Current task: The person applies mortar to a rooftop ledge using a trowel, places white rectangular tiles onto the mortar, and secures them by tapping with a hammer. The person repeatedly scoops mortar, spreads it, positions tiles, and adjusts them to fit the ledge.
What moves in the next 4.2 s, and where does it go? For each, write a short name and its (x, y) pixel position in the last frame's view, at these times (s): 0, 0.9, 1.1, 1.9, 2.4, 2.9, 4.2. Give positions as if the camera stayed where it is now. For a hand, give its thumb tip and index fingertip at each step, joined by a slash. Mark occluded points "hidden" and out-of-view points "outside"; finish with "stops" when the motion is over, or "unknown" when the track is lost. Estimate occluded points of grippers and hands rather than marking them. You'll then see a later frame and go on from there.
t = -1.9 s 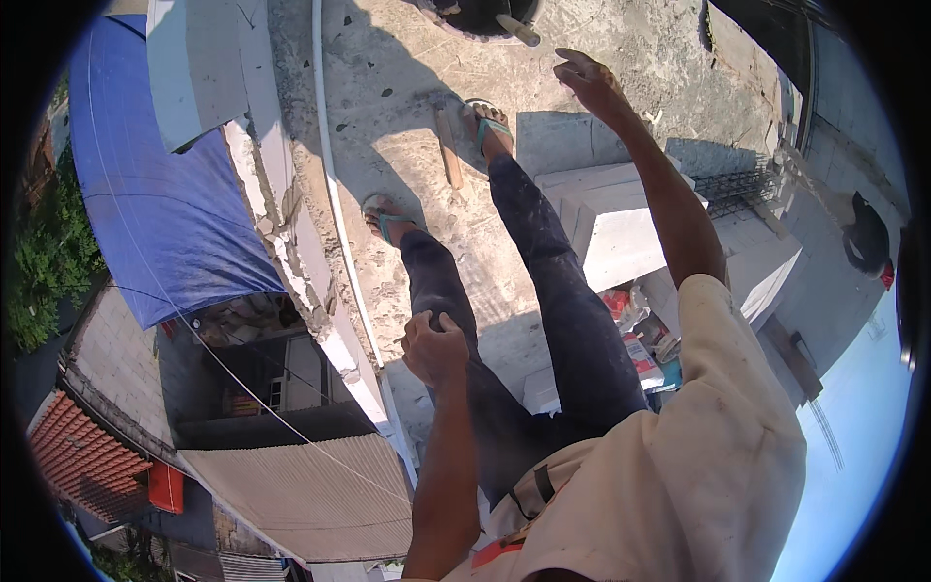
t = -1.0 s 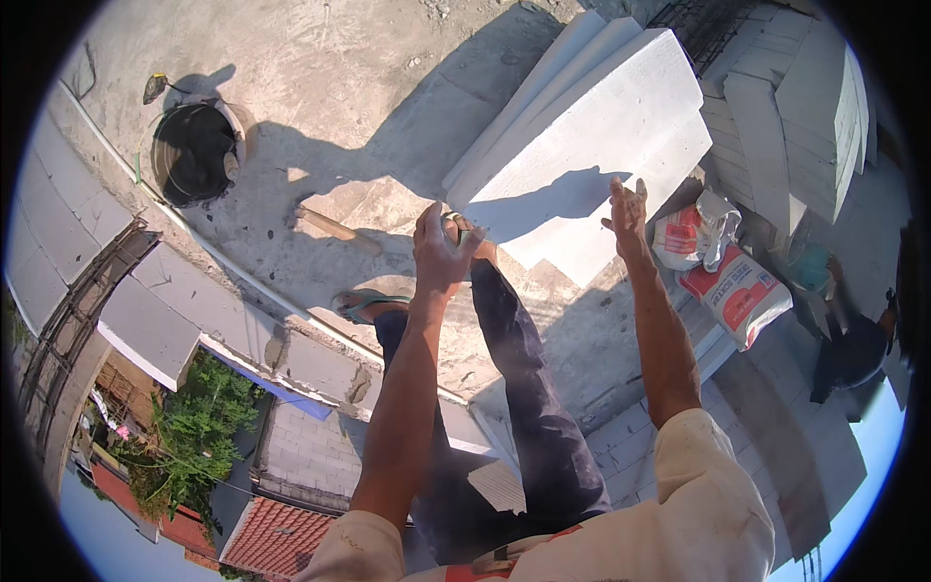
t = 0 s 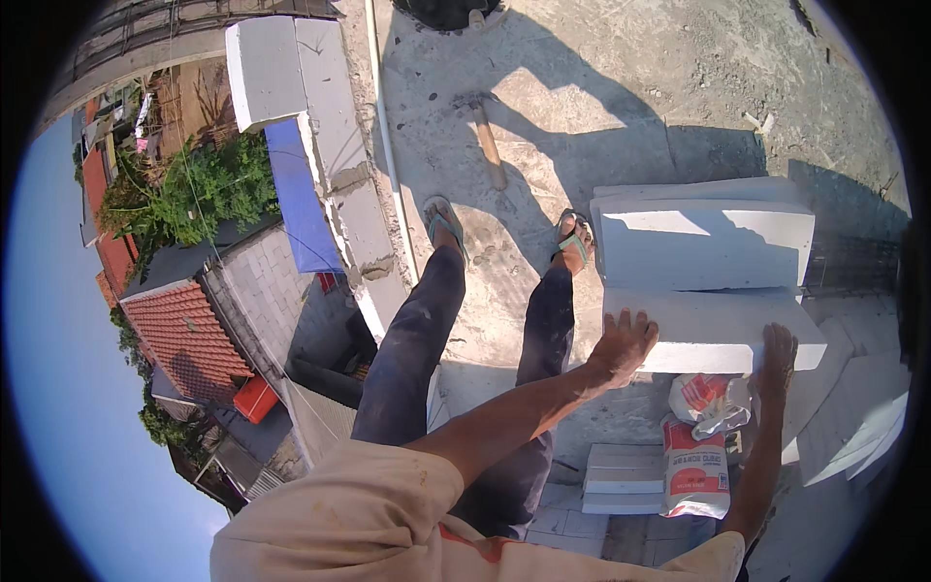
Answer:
white rectangular block: (710, 330) (376, 234) (336, 225) (327, 206) (320, 223) (324, 237) (308, 181)
claw hammer with wooden handle: (486, 138) (486, 138) (486, 138) (486, 138) (486, 138) (486, 138) (340, 191)
left hand: (623, 359)/(645, 320) (375, 356)/(348, 333) (360, 335)/(333, 318) (346, 311)/(322, 297) (349, 312)/(329, 301) (339, 312)/(317, 304) (327, 255)/(297, 262)
right hand: (766, 351)/(769, 323) (346, 218)/(325, 222) (308, 210)/(296, 215) (306, 188)/(289, 198) (291, 190)/(266, 199) (506, 170)/(522, 143) (329, 217)/(358, 187)

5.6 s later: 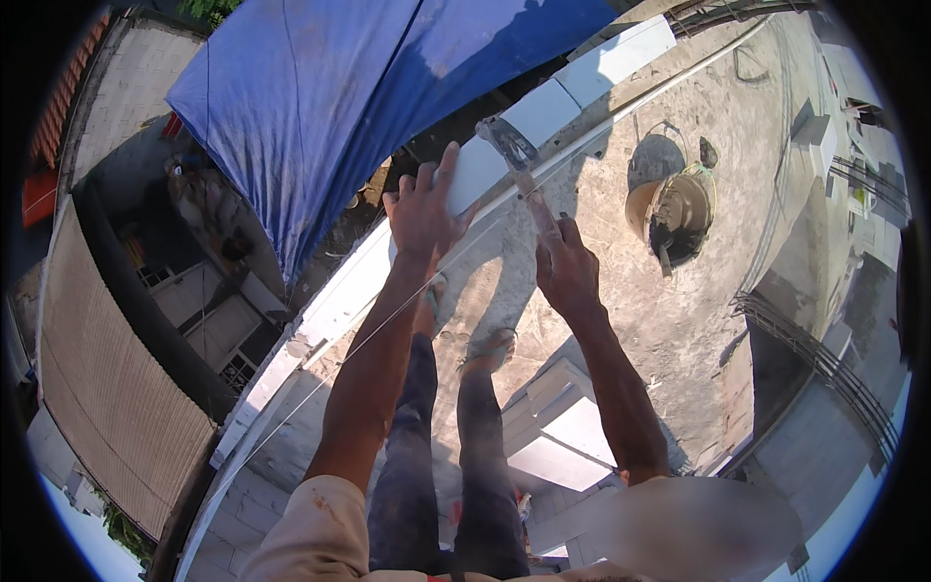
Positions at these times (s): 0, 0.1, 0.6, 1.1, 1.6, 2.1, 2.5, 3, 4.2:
white rectangular block: (483, 163) (481, 165) (482, 170) (471, 175) (437, 192) (420, 216) (420, 214) (409, 205) (402, 218)
claw hammer with wooden handle: (529, 189) (523, 181) (525, 174) (531, 183) (551, 409) (631, 238) (279, 280) (273, 354) (317, 321)
left hand: (472, 206)/(452, 147) (473, 205)/(453, 146) (477, 201)/(457, 145) (479, 200)/(459, 144) (479, 171)/(468, 128) (408, 221)/(383, 195) (394, 226)/(384, 208) (393, 201)/(386, 191) (392, 187)/(387, 180)
right hand: (544, 240)/(534, 192) (547, 241)/(537, 193) (546, 234)/(538, 185) (541, 253)/(555, 210) (548, 435)/(554, 424) (579, 364)/(615, 284) (304, 276)/(275, 265) (283, 324)/(271, 331) (298, 295)/(310, 302)

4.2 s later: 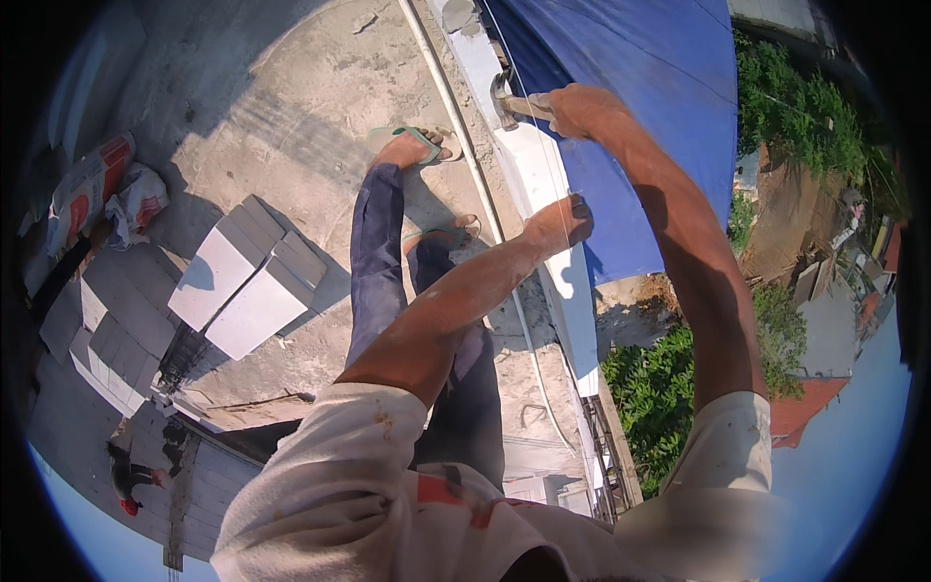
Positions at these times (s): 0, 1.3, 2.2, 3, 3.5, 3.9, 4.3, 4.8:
white rectangular block: (554, 211) (549, 218) (557, 272) (572, 277) (573, 275) (572, 284) stops
claw hammer with wooden handle: (527, 106) (540, 97) (401, 405) (540, 304) (489, 306) (398, 281) (403, 297) (403, 297)
pointed mortar trowel: (434, 359) (434, 359) (434, 359) (434, 359) (434, 359) (434, 359) (434, 359) (432, 337)
left hand: (586, 228)/(592, 224) (564, 236)/(570, 234) (516, 203)/(556, 204) (544, 256)/(595, 265) (545, 256)/(598, 267) (550, 258)/(604, 267) (435, 256)/(495, 252) (333, 253)/(394, 220)
right hand: (569, 114)/(543, 100) (578, 126)/(578, 101) (397, 408)/(387, 414) (528, 326)/(522, 327) (486, 331)/(477, 326) (389, 290)/(386, 291) (426, 359)/(431, 365) (431, 338)/(426, 341)

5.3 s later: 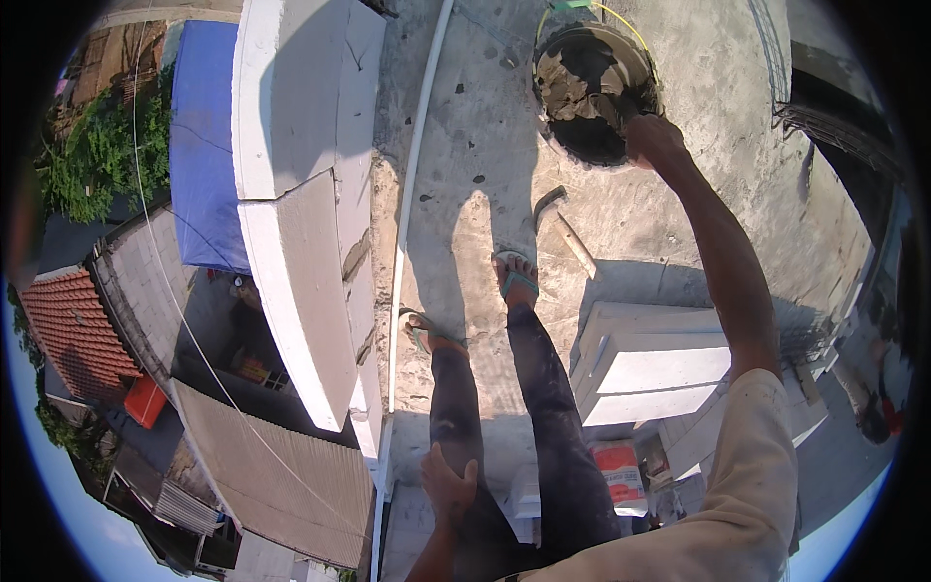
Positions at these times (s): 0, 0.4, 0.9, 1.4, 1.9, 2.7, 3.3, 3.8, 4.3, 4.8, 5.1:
pointed mortar trowel: (627, 116) (583, 108) (598, 123) outside (384, 59) (628, 126) (595, 131) (418, 32) (305, 15) (290, 325) (548, 138)
left hand: (472, 465)/(434, 446) (463, 464)/(426, 441) (463, 433)/(433, 417) (448, 423)/(425, 408) (445, 425)/(425, 409) stops
right hand: (633, 140)/(631, 133) (587, 133)/(589, 133) (604, 167)/(618, 177) (371, 50)/(383, 31) (415, 120)/(414, 93) (615, 152)/(626, 148) (608, 171)/(617, 176) (467, 90)/(479, 102) outside (346, 307)/(334, 294) (562, 198)/(577, 191)

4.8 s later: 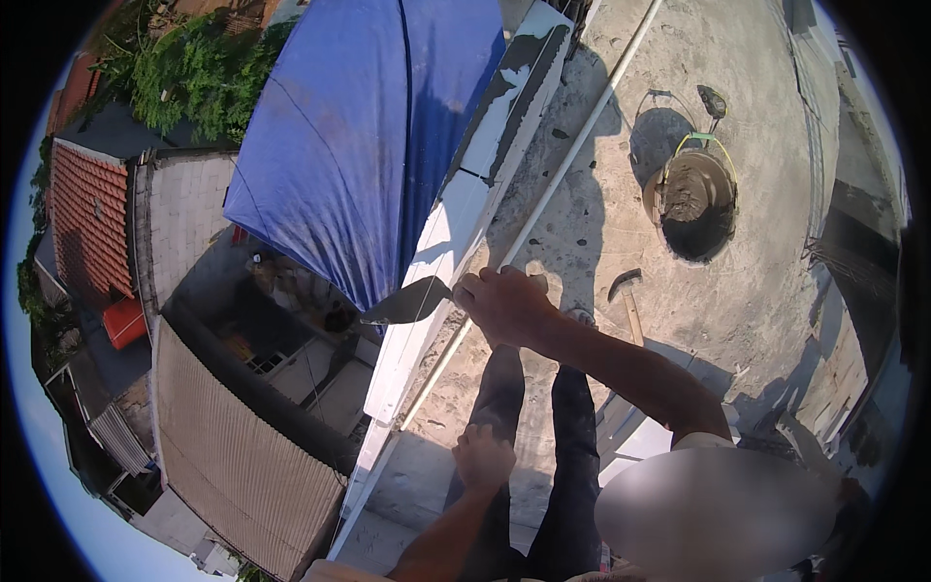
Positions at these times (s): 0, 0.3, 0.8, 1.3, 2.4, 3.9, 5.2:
pointed mortar trowel: (415, 303) (658, 225) (668, 208) (658, 210) (469, 337) (681, 231) (479, 193)
right hand: (481, 304)/(474, 288) (657, 270)/(666, 269) (677, 231)/(678, 232) (652, 255)/(645, 254) (517, 340)/(512, 331) (679, 264)/(680, 268) (530, 243)/(520, 219)

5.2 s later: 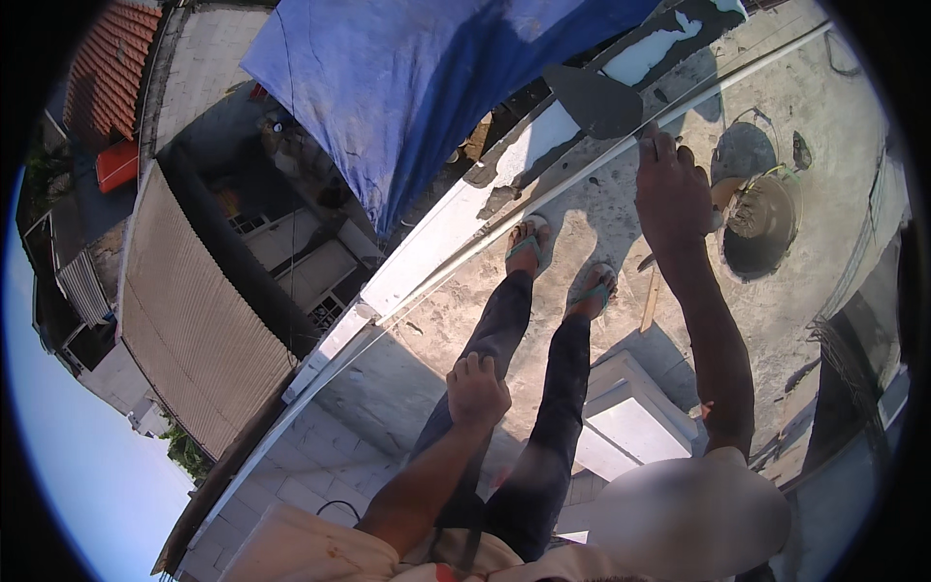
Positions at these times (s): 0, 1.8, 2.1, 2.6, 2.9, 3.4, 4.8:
pointed mortar trowel: (602, 105) (734, 242) stops
white rectangular block: (608, 457) (608, 457) (608, 457) (605, 459) (608, 465) (609, 482) (559, 551)
left hand: (499, 380)/(487, 362) (510, 357)/(516, 334) (504, 359)/(512, 338) (473, 378)/(484, 361) (474, 387)/(488, 372) (476, 384)/(489, 369) (534, 512)/(593, 492)
right hand: (634, 178)/(636, 150) (519, 428)/(512, 429) (510, 442)/(492, 433) (568, 432)/(560, 415) (572, 443)/(569, 429) (576, 451)/(562, 454) (529, 555)/(566, 548)

